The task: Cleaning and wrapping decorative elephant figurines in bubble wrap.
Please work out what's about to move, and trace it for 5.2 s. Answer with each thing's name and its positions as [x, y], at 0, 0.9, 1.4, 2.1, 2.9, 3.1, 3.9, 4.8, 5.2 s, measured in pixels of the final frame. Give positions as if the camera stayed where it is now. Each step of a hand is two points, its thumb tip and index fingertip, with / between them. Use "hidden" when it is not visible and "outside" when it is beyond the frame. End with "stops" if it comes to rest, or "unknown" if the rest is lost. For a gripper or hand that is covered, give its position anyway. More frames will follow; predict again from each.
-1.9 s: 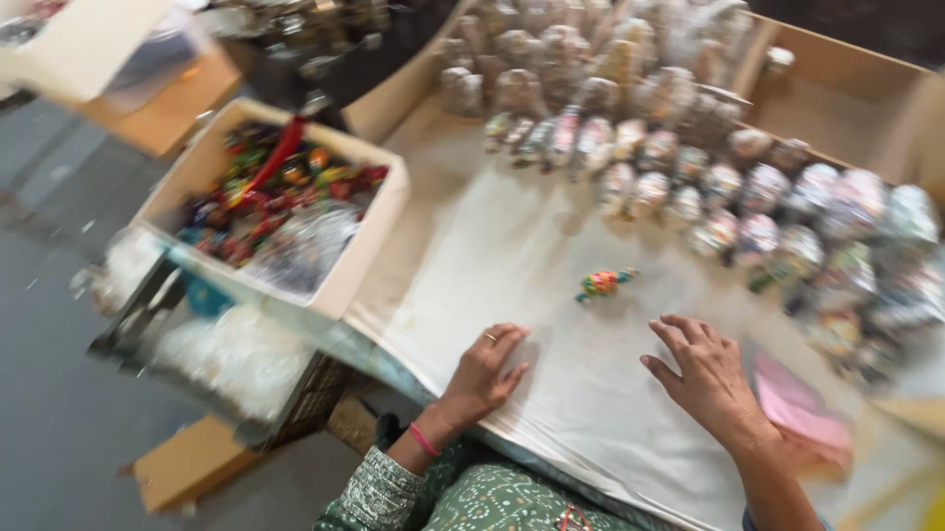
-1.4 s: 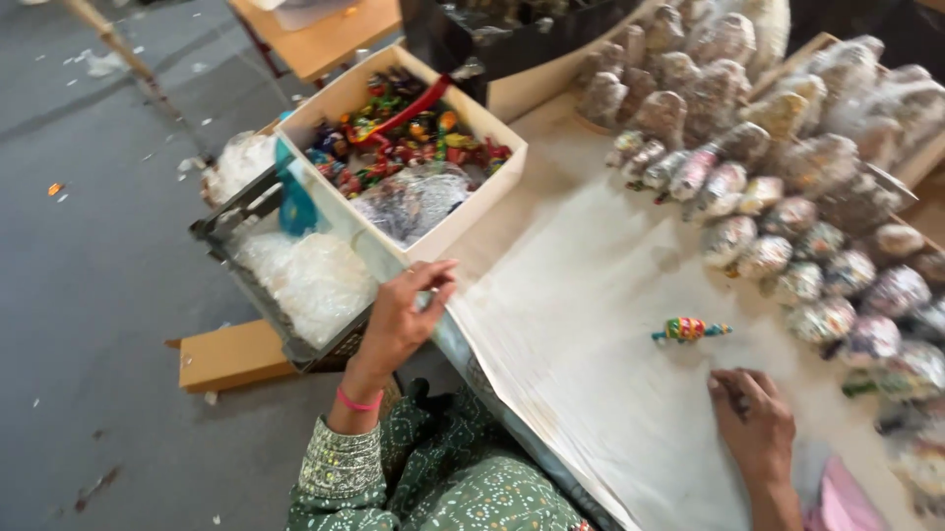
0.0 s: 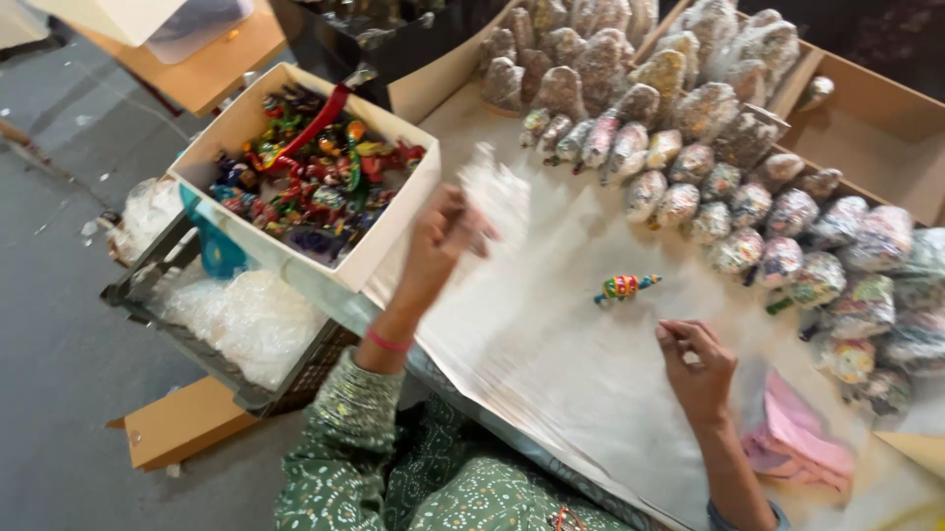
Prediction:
small clear bubble wrap sheet: [495, 204] [630, 317] [635, 312] [653, 296] [642, 292] [635, 294] [673, 311] [642, 307] [656, 260]
left hand: [477, 211]/[476, 214] [614, 291]/[610, 278] [600, 275]/[600, 281] [594, 267]/[635, 225] [611, 251]/[668, 234] [607, 250]/[660, 237] [649, 334]/[675, 282] [624, 300]/[634, 300] [600, 264]/[639, 252]
right hand: [662, 330]/[664, 324] [671, 340]/[674, 326] [694, 335]/[702, 329] [690, 339]/[713, 307] [650, 342]/[670, 314] [650, 342]/[670, 311] [664, 359]/[718, 338] [700, 325]/[709, 316] [737, 271]/[733, 252]

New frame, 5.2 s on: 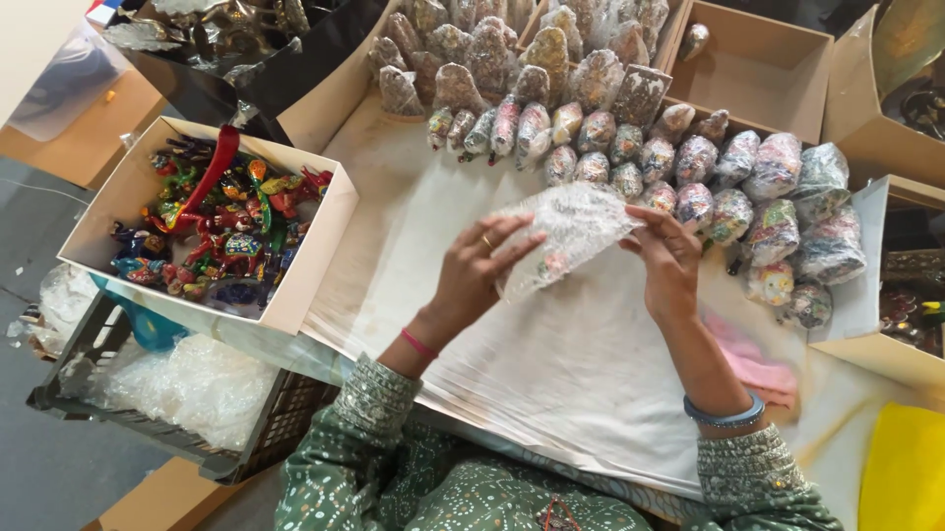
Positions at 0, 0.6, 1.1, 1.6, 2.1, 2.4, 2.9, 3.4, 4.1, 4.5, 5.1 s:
small clear bubble wrap sheet: [569, 233] [568, 249] [571, 258] [559, 259] [557, 249] [568, 245] [562, 265] stops
left hand: [512, 251]/[543, 232] [505, 282]/[543, 243] [513, 280]/[551, 250] [503, 303]/[542, 260] [567, 279]/[557, 230] [560, 279]/[556, 238] [552, 278]/[548, 248] [552, 267]/[548, 248] [548, 257]/[560, 251] stops
right hand: [643, 226]/[635, 208] [615, 248]/[623, 213] [617, 243]/[631, 209] [605, 259]/[609, 238] [609, 262]/[617, 240] [608, 272]/[615, 239] [572, 268]/[559, 231] [564, 270]/[576, 233] [593, 266]/[592, 252] [598, 263]/[597, 244] [596, 271]/[591, 255]

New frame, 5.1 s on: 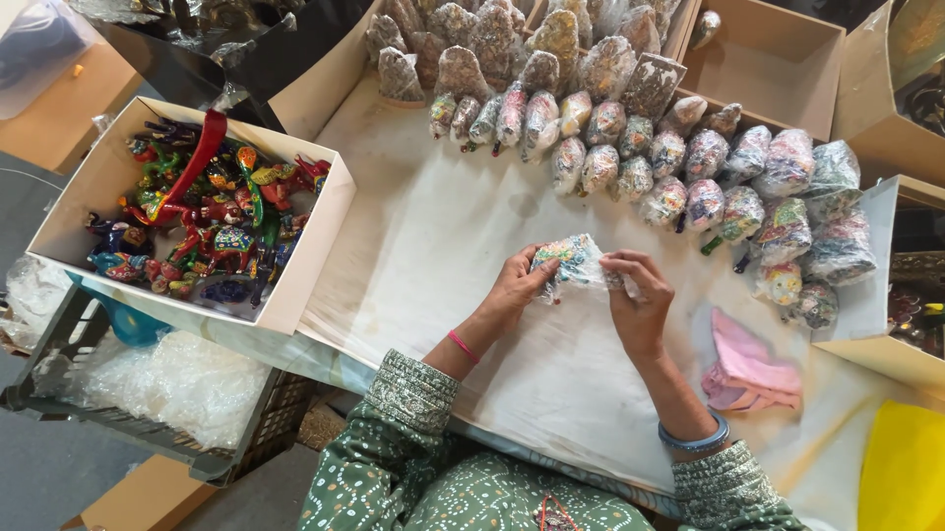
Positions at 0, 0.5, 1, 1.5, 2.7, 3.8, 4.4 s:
teal and orange painted elephant figurine: [558, 261] [556, 262] [553, 259] [554, 262] [558, 265] [571, 266] [577, 265]
left hand: [557, 258]/[565, 251] [558, 262]/[562, 249] [550, 256]/[554, 248] [548, 253]/[557, 245] [552, 258]/[562, 249] [562, 266]/[575, 262] [576, 285]/[570, 245]
right hand: [609, 274]/[604, 259] [579, 280]/[586, 272] [578, 277]/[584, 270] [563, 288]/[562, 277] [579, 275]/[586, 267] [577, 277]/[596, 237] [590, 278]/[588, 245]

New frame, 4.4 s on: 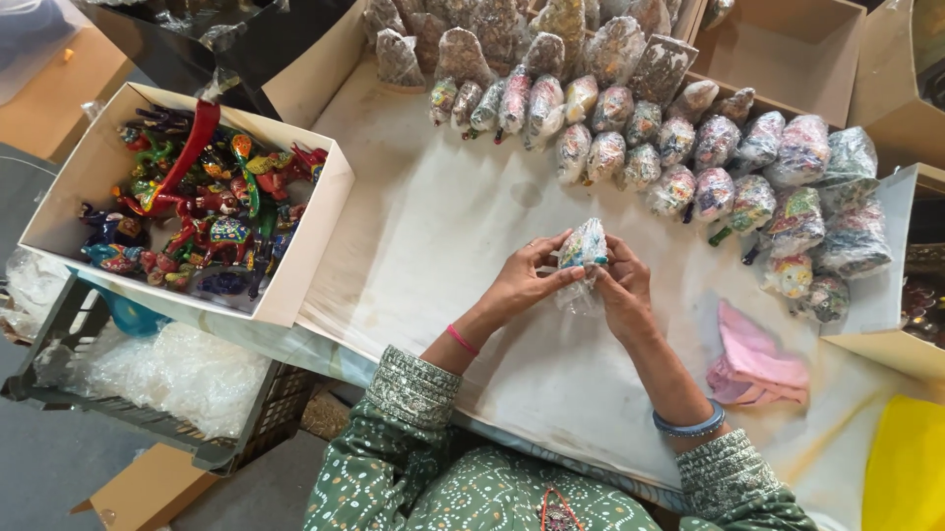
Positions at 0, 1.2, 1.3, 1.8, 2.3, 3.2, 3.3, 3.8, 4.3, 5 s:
teal and orange painted elephant figurine: [580, 252] [547, 235] [546, 234] [546, 234] [537, 233] [547, 240] [549, 241] [555, 246] [543, 238] [545, 240]
small clear bubble wrap sheet: [583, 258] [562, 248] [559, 248] [556, 242] [549, 241] [553, 247] [555, 246] [560, 255] [549, 245] [546, 238]
left hand: [578, 273]/[573, 231] [553, 248]/[555, 237] [552, 247]/[552, 236] [556, 250]/[553, 237] [547, 240]/[544, 231] [557, 251]/[553, 240] [559, 251]/[556, 239] [562, 257]/[565, 245] [551, 246]/[552, 235] [551, 244]/[554, 238]
right hand: [593, 266]/[591, 231] [562, 287]/[593, 246] [558, 290]/[591, 251] [565, 276]/[569, 265] [550, 287]/[548, 281] [577, 273]/[584, 249] [577, 270]/[584, 252] [582, 266]/[582, 257] [557, 285]/[569, 261] [567, 273]/[569, 265]

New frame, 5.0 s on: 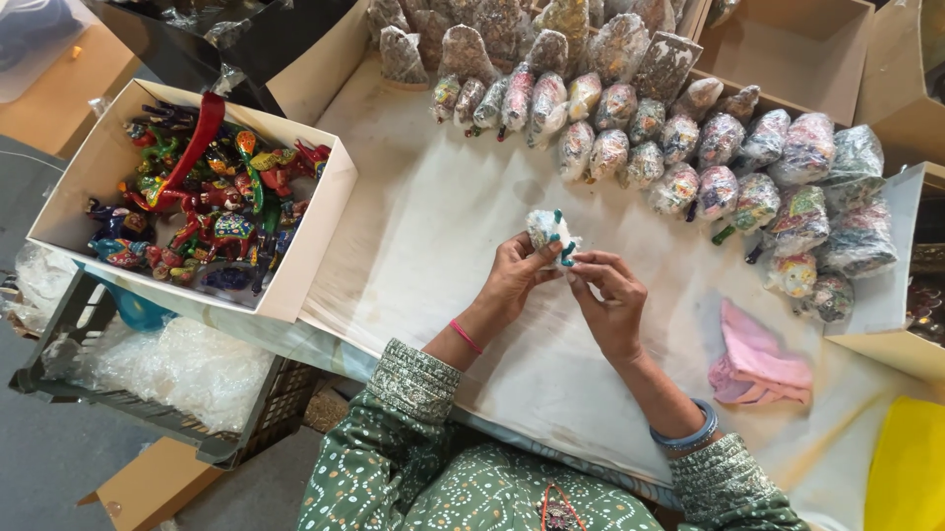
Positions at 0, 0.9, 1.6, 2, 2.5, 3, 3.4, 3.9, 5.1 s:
teal and orange painted elephant figurine: [549, 239] [554, 245] [571, 254] [567, 255] [564, 251] [564, 251] [571, 263] stops
small clear bubble wrap sheet: [551, 237] [557, 244] [571, 250] [567, 250] [564, 246] [564, 246] [572, 257] stops
left hand: [556, 243]/[559, 238] [564, 256]/[566, 247] [562, 261]/[576, 251] [571, 268]/[577, 258] [565, 260]/[570, 248] [564, 262]/[573, 250] [567, 269]/[577, 254] [569, 279]/[580, 258] [569, 270]/[568, 249]
right hand: [571, 273]/[574, 265] [579, 277]/[583, 257] [575, 274]/[590, 251] [575, 279]/[585, 255] [572, 274]/[583, 255] [576, 282]/[576, 260] [591, 268]/[600, 235] [582, 277]/[583, 242] [588, 276]/[589, 230]

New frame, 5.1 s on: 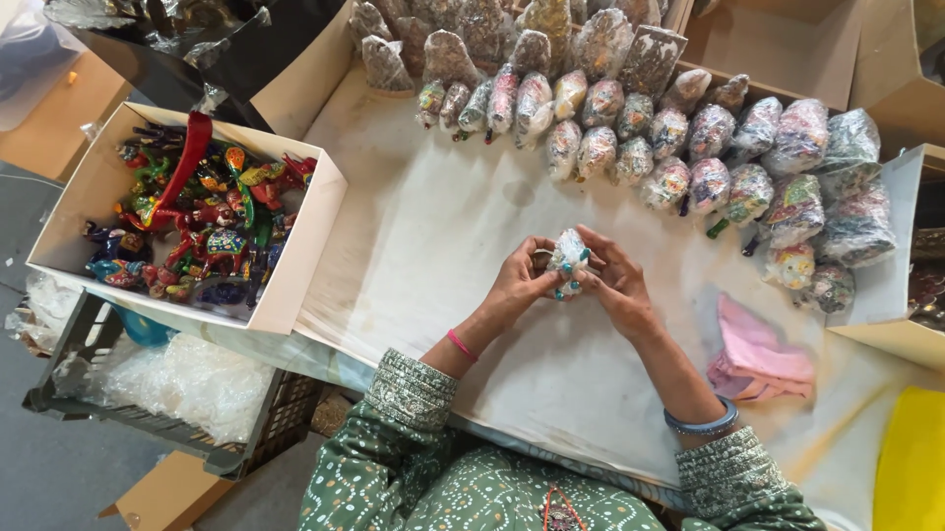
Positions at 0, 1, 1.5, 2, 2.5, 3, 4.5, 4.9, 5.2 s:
teal and orange painted elephant figurine: [569, 267] [576, 268] [571, 265] [570, 266] [561, 259] [570, 268] [574, 261] [561, 256] [566, 247]
left hand: [561, 269]/[561, 248] [567, 271]/[570, 255] [565, 275]/[565, 253] [565, 274]/[565, 258] [556, 260]/[561, 246] [561, 264]/[570, 255] [564, 262]/[579, 251] [558, 255]/[567, 244] [558, 246]/[568, 236]

